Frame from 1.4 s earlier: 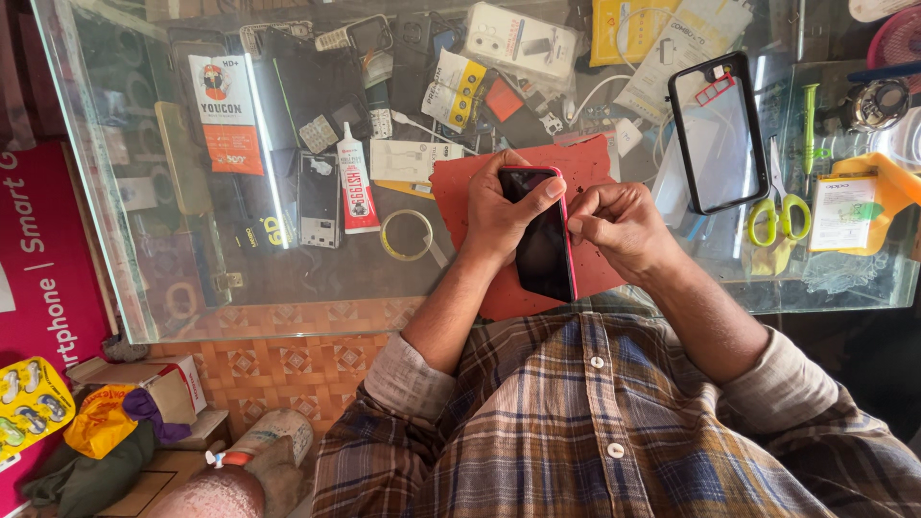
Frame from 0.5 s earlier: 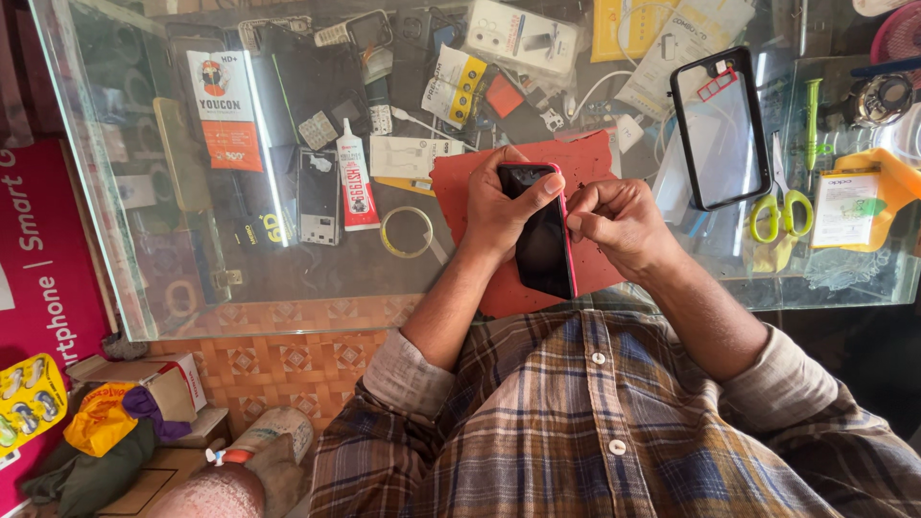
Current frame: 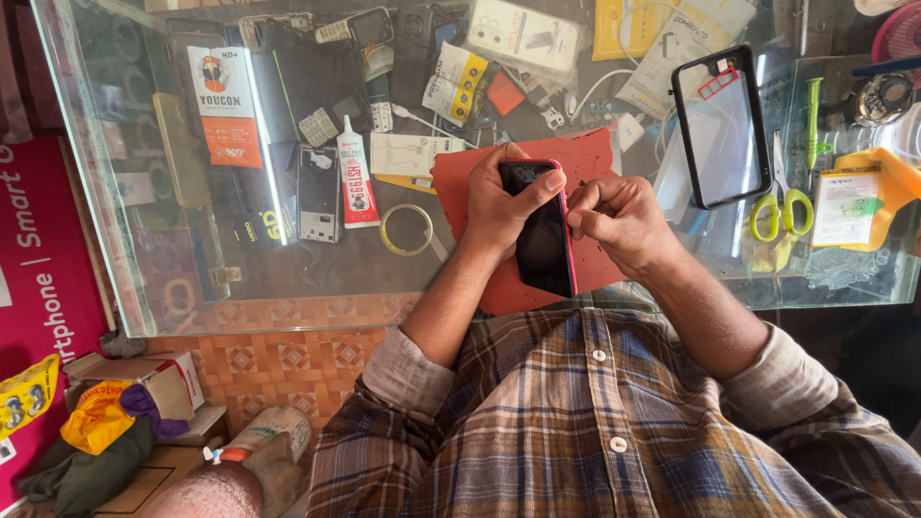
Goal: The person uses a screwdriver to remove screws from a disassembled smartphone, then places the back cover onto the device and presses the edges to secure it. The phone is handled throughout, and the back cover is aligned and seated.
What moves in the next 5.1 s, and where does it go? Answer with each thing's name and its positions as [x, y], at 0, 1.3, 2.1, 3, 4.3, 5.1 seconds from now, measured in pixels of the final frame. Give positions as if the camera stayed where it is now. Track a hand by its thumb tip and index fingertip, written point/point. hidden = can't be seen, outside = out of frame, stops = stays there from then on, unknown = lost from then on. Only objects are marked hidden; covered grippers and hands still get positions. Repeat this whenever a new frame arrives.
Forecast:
smartphone body with black screen: [540, 229] [540, 228] [539, 228] [539, 229] [538, 229] [531, 208]
red phone back cover: [563, 227] [563, 227] [563, 227] [562, 227] [561, 228] [542, 203]
left hand: [555, 176]/[532, 169] [555, 175]/[530, 170] [555, 175]/[529, 171] [555, 175]/[530, 173] [553, 175]/[527, 171] [504, 153]/[504, 142]
right hand: [566, 216]/[572, 219] [565, 214]/[572, 218] [564, 215]/[575, 218] [566, 216]/[578, 218] [564, 215]/[579, 219] [570, 263]/[574, 226]

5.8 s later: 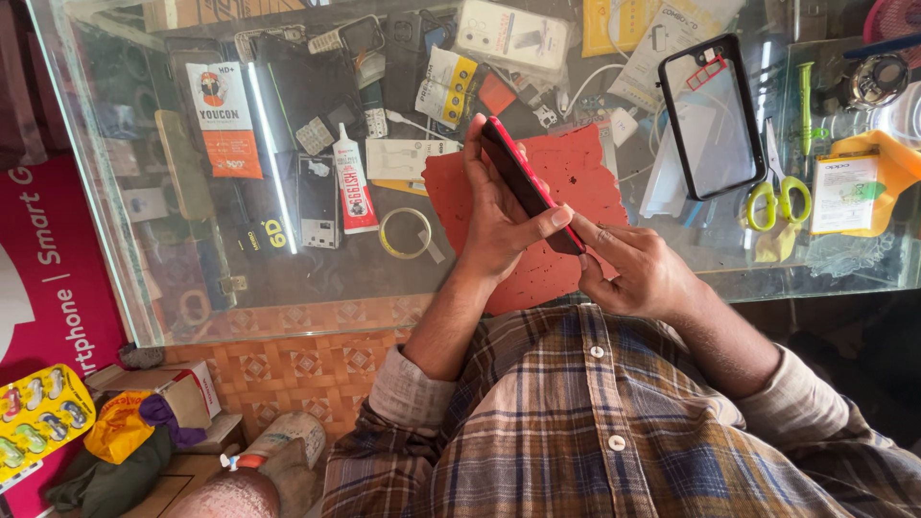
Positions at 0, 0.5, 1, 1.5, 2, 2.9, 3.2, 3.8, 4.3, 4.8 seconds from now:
smartphone body with black screen: [528, 189] [529, 191] [548, 194] [556, 198] [565, 201] [586, 212] [545, 201] [516, 193] [519, 195] [532, 197]
red phone back cover: [537, 183] [539, 186] [567, 193] [576, 196] [584, 195] [597, 205] [564, 197] [529, 191] [534, 191] [551, 193]
left hand: [563, 213]/[483, 120] [566, 218]/[478, 127] [580, 247]/[521, 127] [585, 245]/[538, 130] [588, 252]/[553, 153] [597, 260]/[570, 184] [583, 250]/[498, 135] [543, 233]/[468, 117] [553, 226]/[481, 120] [573, 232]/[501, 128]
right hand: [590, 261]/[570, 207] [595, 253]/[575, 208] [591, 229]/[577, 182] [592, 214]/[590, 180] [603, 190]/[603, 151] [640, 188]/[626, 171] [600, 195]/[578, 163] [565, 263]/[543, 203] [577, 254]/[552, 203] [571, 205]/[562, 192]

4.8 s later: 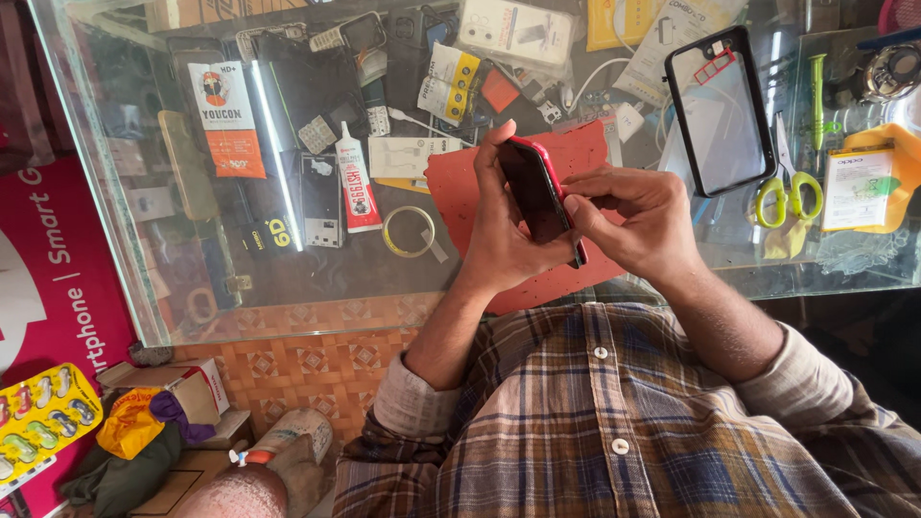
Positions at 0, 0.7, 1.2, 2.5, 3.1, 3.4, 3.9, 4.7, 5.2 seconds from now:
smartphone body with black screen: [537, 196] [539, 195] [538, 194] [539, 195] [525, 198] [512, 193] [514, 188] [516, 190] [531, 208]
red phone back cover: [555, 191] [559, 192] [556, 191] [559, 192] [533, 191] [518, 187] [519, 181] [520, 183] [536, 195]
left hand: [578, 230]/[505, 126] [582, 227]/[507, 125] [579, 228]/[506, 124] [581, 233]/[512, 126] [550, 218]/[478, 121] [525, 205]/[482, 119] [520, 187]/[481, 128] [521, 188]/[479, 127] [504, 189]/[511, 145]
right hand: [576, 203]/[566, 190] [575, 198]/[573, 204] [573, 197]/[577, 200] [573, 200]/[580, 199] [580, 235]/[561, 198] [579, 252]/[560, 214] [594, 236]/[573, 198] [596, 232]/[577, 198] [602, 246]/[583, 212]

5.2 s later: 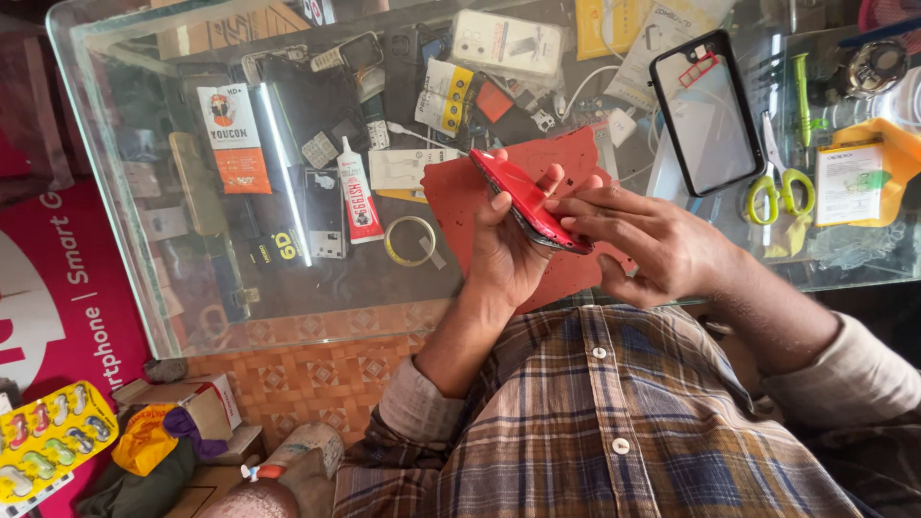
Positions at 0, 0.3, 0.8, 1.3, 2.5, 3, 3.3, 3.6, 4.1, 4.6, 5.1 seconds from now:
smartphone body with black screen: [525, 211] [550, 217] [540, 228] [559, 233] [547, 212] [485, 181] [484, 185] [486, 184] [479, 182] [457, 182] [465, 199]
red phone back cover: [530, 199] [554, 210] [550, 225] [570, 230] [557, 198] [494, 169] [493, 178] [495, 177] [486, 175] [462, 178] [468, 195]
left hand: [499, 194]/[505, 152] [499, 190]/[554, 176] [588, 247]/[539, 172] [586, 253]/[573, 198] [571, 233]/[535, 170] [520, 179]/[478, 155] [494, 167]/[468, 125] [491, 165]/[470, 119] [472, 155]/[451, 114] [442, 152]/[416, 124] [469, 197]/[422, 151]
right hand: [596, 247]/[574, 214] [595, 241]/[587, 206] [572, 246]/[557, 215] [596, 262]/[582, 235] [582, 219]/[559, 182] [534, 208]/[523, 177] [534, 222]/[523, 188] [543, 230]/[527, 203] [549, 233]/[521, 194] [528, 225]/[509, 190] [546, 228]/[528, 203]

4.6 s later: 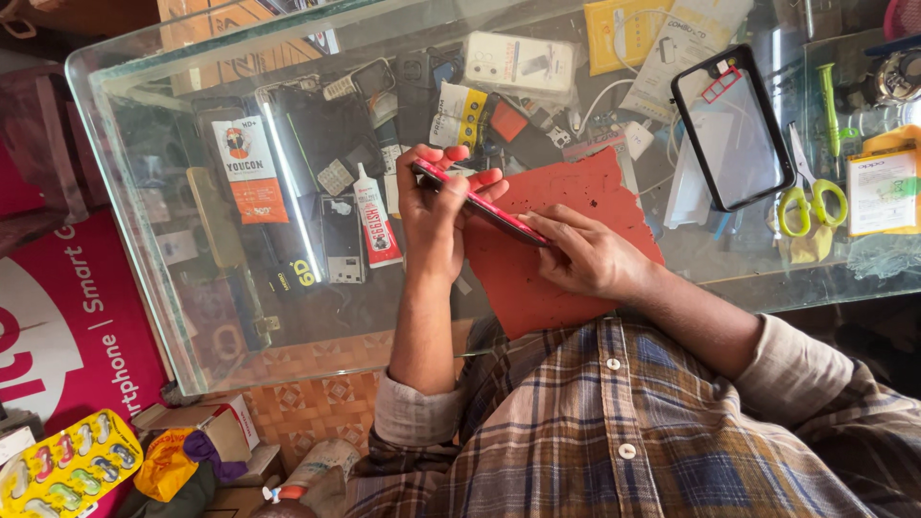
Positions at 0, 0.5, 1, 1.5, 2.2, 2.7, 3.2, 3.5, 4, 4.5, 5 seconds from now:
smartphone body with black screen: [479, 206] [489, 223] [483, 231] [491, 238] [506, 239] [504, 244] [548, 229] [595, 258] [581, 249] [570, 289] [563, 297]
red phone back cover: [484, 201] [491, 218] [485, 224] [495, 229] [549, 185] [617, 138] stops
clear phone case with black rim: [732, 128] [732, 128] [732, 128] [732, 128] [732, 128] [740, 120] [754, 118] stops
left hand: [463, 178]/[435, 150] [493, 222]/[444, 178] [474, 220]/[441, 180] [475, 222]/[459, 187] [497, 239]/[450, 162] [467, 226]/[451, 171] [415, 309]/[461, 221] [548, 272]/[558, 235] [537, 265]/[549, 249] [530, 286]/[544, 199] [561, 272]/[540, 226]
right hand: [552, 245]/[533, 213] [571, 248]/[553, 225] [569, 259]/[543, 227] [576, 264]/[548, 231] [610, 207]/[609, 194] [683, 148]/[688, 140] [601, 247]/[587, 216] [628, 223]/[613, 200] [608, 253]/[584, 239] [590, 264]/[562, 279] [612, 286]/[605, 288]

